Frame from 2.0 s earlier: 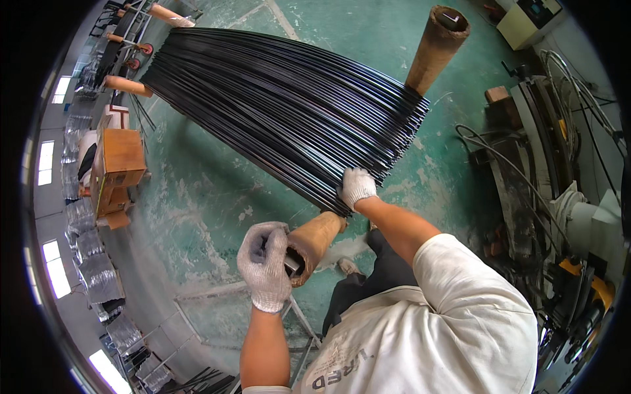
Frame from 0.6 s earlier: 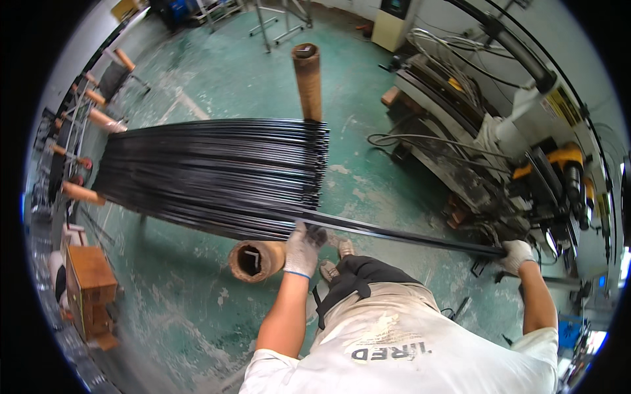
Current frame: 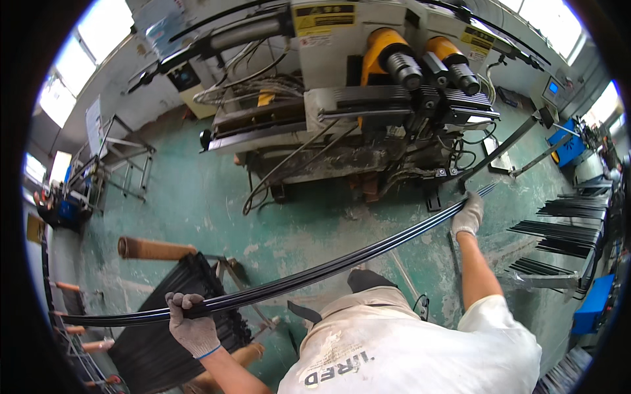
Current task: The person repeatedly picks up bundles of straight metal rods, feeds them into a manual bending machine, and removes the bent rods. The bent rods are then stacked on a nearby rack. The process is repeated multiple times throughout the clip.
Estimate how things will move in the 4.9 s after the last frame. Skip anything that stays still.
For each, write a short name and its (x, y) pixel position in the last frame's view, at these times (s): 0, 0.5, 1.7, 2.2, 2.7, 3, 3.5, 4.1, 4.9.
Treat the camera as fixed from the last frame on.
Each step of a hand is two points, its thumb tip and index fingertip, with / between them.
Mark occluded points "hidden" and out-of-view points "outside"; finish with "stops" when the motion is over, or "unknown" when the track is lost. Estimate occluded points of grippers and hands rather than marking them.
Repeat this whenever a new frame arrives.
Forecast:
bundle of black metal rods: (291, 283) (358, 170) (397, 104) (416, 100) (419, 103) (414, 111) (395, 93) (395, 94) (415, 98)
left hand: (167, 303)/(169, 298) (228, 162)/(233, 153) (286, 105)/(295, 107) (232, 116)/(239, 114) (275, 101)/(283, 100) (261, 106)/(265, 106) (254, 109)/(262, 106) (160, 145)/(167, 138) (155, 165)/(166, 158)
right hand: (464, 205)/(467, 192) (441, 166)/(439, 162) (435, 94)/(426, 97) (434, 96)/(427, 96) (443, 117)/(441, 119) (442, 160)/(437, 165) (411, 164)/(408, 169) (392, 205)/(391, 210) (370, 186)/(375, 193)

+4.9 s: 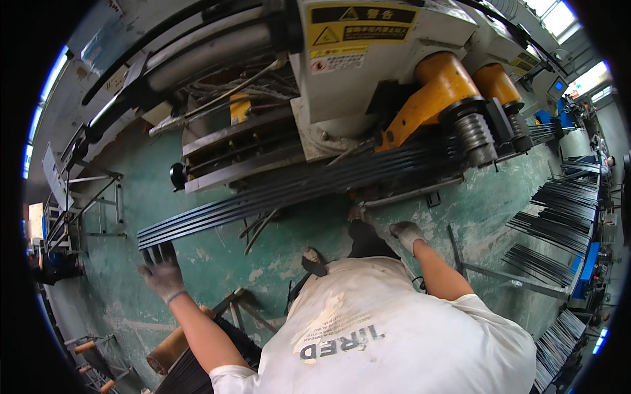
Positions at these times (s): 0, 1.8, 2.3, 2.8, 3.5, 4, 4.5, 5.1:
bundle of black metal rods: (458, 153) (458, 153) (490, 150) (508, 162) (502, 161) (500, 158) (494, 156) (493, 156)
left hand: (138, 264)/(145, 245) (209, 212)/(210, 191) (165, 62)/(141, 34) unknown
right hand: (391, 228)/(394, 231) (526, 146)/(527, 146) (537, 102)/(552, 98) unknown

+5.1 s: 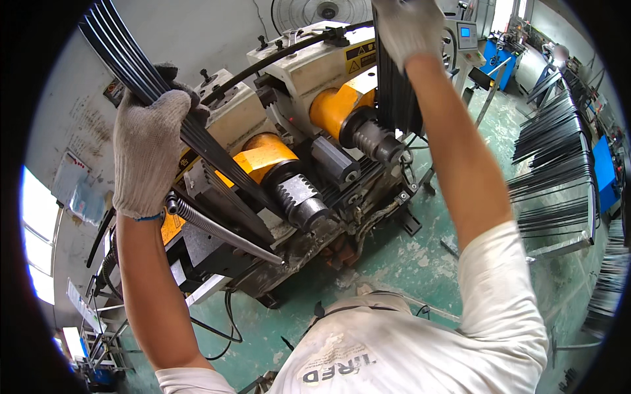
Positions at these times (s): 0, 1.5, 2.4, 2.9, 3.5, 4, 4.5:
bundle of black metal rods: (340, 200) (383, 262) outside hidden hidden hidden hidden
left hand: (182, 88)/(180, 86) outside unknown
right hand: outside (396, 225)/(387, 228) outside unknown

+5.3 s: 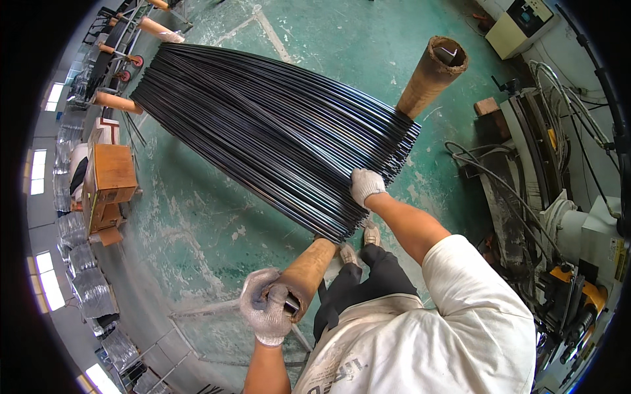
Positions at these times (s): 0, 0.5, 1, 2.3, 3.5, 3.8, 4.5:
bundle of black metal rods: (264, 120) (263, 124) (289, 156) (519, 319) (566, 313) (566, 321) (562, 326)
left hand: (285, 286)/(276, 276) (284, 282)/(277, 274) (344, 324)/(345, 321) (547, 285)/(547, 277) (579, 221)/(577, 223) (584, 206)/(584, 212) (583, 205)/(584, 208)
right hand: (353, 184)/(358, 178) (357, 188)/(370, 181) (420, 284)/(433, 281) (507, 351)/(514, 343) (564, 326)/(566, 320) (562, 329)/(565, 325) (552, 342)/(549, 338)

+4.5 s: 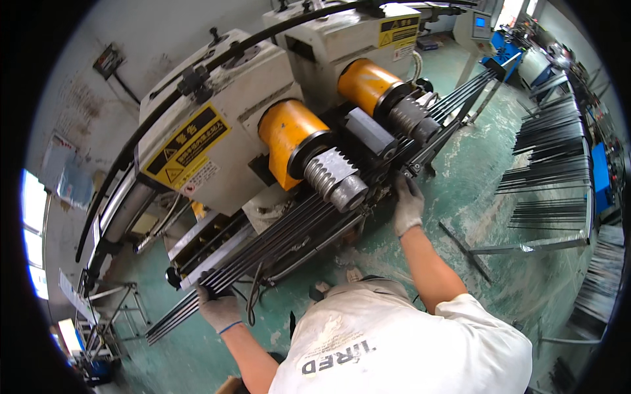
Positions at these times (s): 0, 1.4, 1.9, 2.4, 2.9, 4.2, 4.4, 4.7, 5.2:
bundle of black metal rods: (365, 177) (331, 193) (347, 190) (375, 188) (375, 188) (371, 172) (393, 180) (364, 170) (355, 173)
left hand: (197, 284)/(198, 275) (155, 336)/(152, 331) (153, 341)/(152, 331) (195, 346)/(204, 337) (268, 294)/(259, 287) (162, 308)/(170, 288) (111, 306)/(113, 283) (60, 234)/(67, 214) outside
right hand: (400, 176)/(397, 172) (376, 274)/(377, 273) (367, 279)/(372, 279) (358, 266)/(365, 266) (384, 219)/(387, 218) (399, 189)/(398, 183) (440, 139)/(439, 135) (484, 53)/(484, 52) outside

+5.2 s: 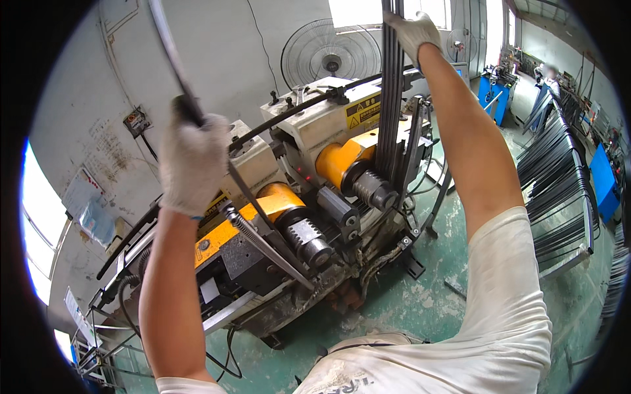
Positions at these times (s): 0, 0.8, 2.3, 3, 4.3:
bundle of black metal rods: (345, 241) (344, 238) (338, 238) (343, 243) outside
left hand: (213, 119)/(206, 113) (232, 127)/(222, 117) (210, 149)/(207, 138) (207, 161)/(204, 160) unknown
right hand: (382, 13)/(412, 22) (337, 12)/(338, 26) (384, 185)/(389, 180) (353, 217)/(352, 210) (301, 390)/(297, 382)

